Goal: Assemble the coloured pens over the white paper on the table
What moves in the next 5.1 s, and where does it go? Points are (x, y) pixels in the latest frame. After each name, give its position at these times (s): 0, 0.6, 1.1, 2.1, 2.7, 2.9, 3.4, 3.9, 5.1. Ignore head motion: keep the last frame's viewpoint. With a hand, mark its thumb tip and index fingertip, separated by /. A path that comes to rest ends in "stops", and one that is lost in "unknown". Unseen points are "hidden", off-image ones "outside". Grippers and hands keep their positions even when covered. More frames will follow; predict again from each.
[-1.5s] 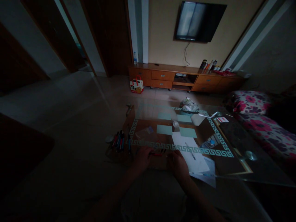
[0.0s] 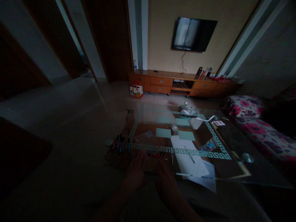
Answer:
right hand: (162, 181)/(156, 164) (157, 188)/(154, 166) (166, 178)/(160, 160) (167, 173)/(160, 167) (168, 170)/(161, 168) (168, 169)/(160, 164) (169, 161)/(166, 159) (170, 158)/(168, 157) (169, 160)/(166, 156)

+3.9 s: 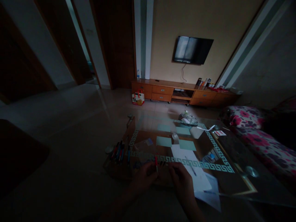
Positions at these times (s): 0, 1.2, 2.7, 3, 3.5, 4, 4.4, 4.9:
red pen barrel: (156, 162) (155, 160) (160, 166) (153, 159) (151, 156) (151, 157) (152, 158) (153, 162)
left hand: (160, 173)/(160, 167) (157, 167)/(156, 167) (161, 173)/(159, 171) (156, 164)/(153, 163) (153, 161)/(152, 161) (153, 162)/(151, 162) (153, 163)/(152, 163) (154, 168)/(153, 167)
right hand: (172, 168)/(169, 167) (171, 170)/(167, 166) (176, 166)/(172, 163) (174, 169)/(170, 166) (175, 167)/(172, 167) (175, 168)/(173, 169) (175, 170)/(173, 168) (179, 175)/(177, 170)

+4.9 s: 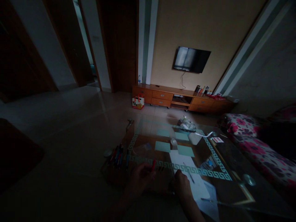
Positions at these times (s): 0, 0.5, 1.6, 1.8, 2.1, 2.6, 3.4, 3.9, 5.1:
red pen barrel: (154, 166) (156, 168) (159, 173) (159, 174) (159, 174) (159, 174) (160, 176) stops
thin white pen refill: hidden (183, 164) (173, 167) (174, 166) (174, 167) (175, 166) (170, 170) stops
left hand: (154, 172)/(153, 171) (157, 176)/(156, 171) (159, 179)/(160, 173) (159, 179)/(160, 174) (160, 179)/(160, 174) (160, 179)/(161, 175) (161, 181)/(163, 177) (161, 182)/(163, 179) (161, 182)/(162, 180)
right hand: (178, 180)/(176, 175) (178, 166)/(175, 168) (176, 166)/(174, 166) (178, 166)/(176, 165) (177, 166)/(175, 166) (179, 166)/(176, 166) (173, 168)/(171, 170) (171, 169)/(171, 174) (169, 171)/(171, 176)

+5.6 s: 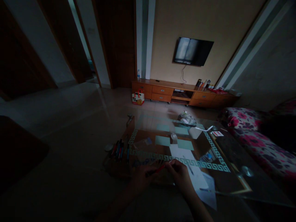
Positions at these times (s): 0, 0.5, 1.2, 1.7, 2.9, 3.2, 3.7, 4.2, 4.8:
red pen barrel: (158, 170) (158, 170) (159, 174) (159, 174) (157, 175) (157, 173) (151, 165) stops
thin white pen refill: (168, 163) (168, 163) (165, 165) (162, 167) (159, 166) (159, 165) (152, 158) stops
left hand: (159, 174)/(161, 171) (159, 175)/(161, 171) (162, 181)/(162, 176) (163, 180)/(163, 166) (160, 179)/(164, 166) (159, 177)/(163, 167) (155, 168)/(156, 164) stops
right hand: (167, 163)/(168, 168) (167, 164)/(168, 169) (163, 167)/(164, 173) (161, 169)/(160, 175) (158, 170)/(155, 169) (158, 170)/(156, 169) (162, 171)/(159, 170) (167, 173)/(166, 171) (167, 171)/(164, 162)

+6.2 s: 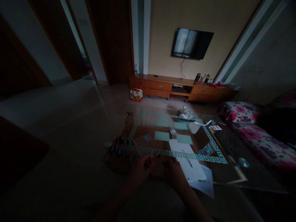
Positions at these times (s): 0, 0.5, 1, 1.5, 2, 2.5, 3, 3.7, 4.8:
red pen barrel: (151, 162) (151, 162) (152, 161) (152, 162) (151, 162) (152, 163) (152, 163) (154, 166) (154, 168)
thin white pen refill: (152, 154) (152, 155) (153, 154) (153, 155) (153, 155) (153, 155) (153, 156) (156, 159) (158, 163)
left hand: (153, 164)/(154, 160) (153, 165)/(154, 160) (153, 165)/(155, 161) (154, 165)/(155, 161) (153, 166)/(155, 161) (154, 166)/(155, 161) (154, 166)/(155, 162) (156, 168)/(158, 163) (156, 170)/(160, 167)
right hand: (169, 169)/(166, 164) (171, 166)/(169, 159) (169, 166)/(167, 164) (169, 167)/(167, 163) (174, 165)/(171, 163) (175, 166)/(172, 165) (175, 165)/(172, 164) (166, 156)/(166, 154) (163, 157)/(163, 155)

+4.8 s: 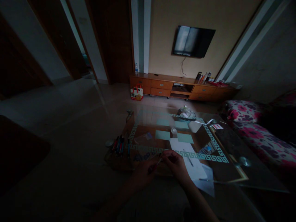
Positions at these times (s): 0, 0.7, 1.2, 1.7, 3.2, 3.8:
red pen barrel: (155, 167) (155, 167) (152, 164) (152, 163) (150, 162) (152, 161)
black pen grip section: (165, 162) (165, 162) (165, 162) (164, 161) (163, 153) (162, 155)
left hand: (157, 169)/(161, 166) (158, 168)/(161, 165) (155, 164)/(157, 160) (155, 165)/(158, 160) (151, 162)/(156, 159) (152, 162)/(156, 160)
right hand: (164, 156)/(164, 154) (160, 161)/(160, 155) (168, 164)/(164, 160) (171, 166)/(165, 162) (169, 153)/(168, 151) (167, 154)/(166, 152)

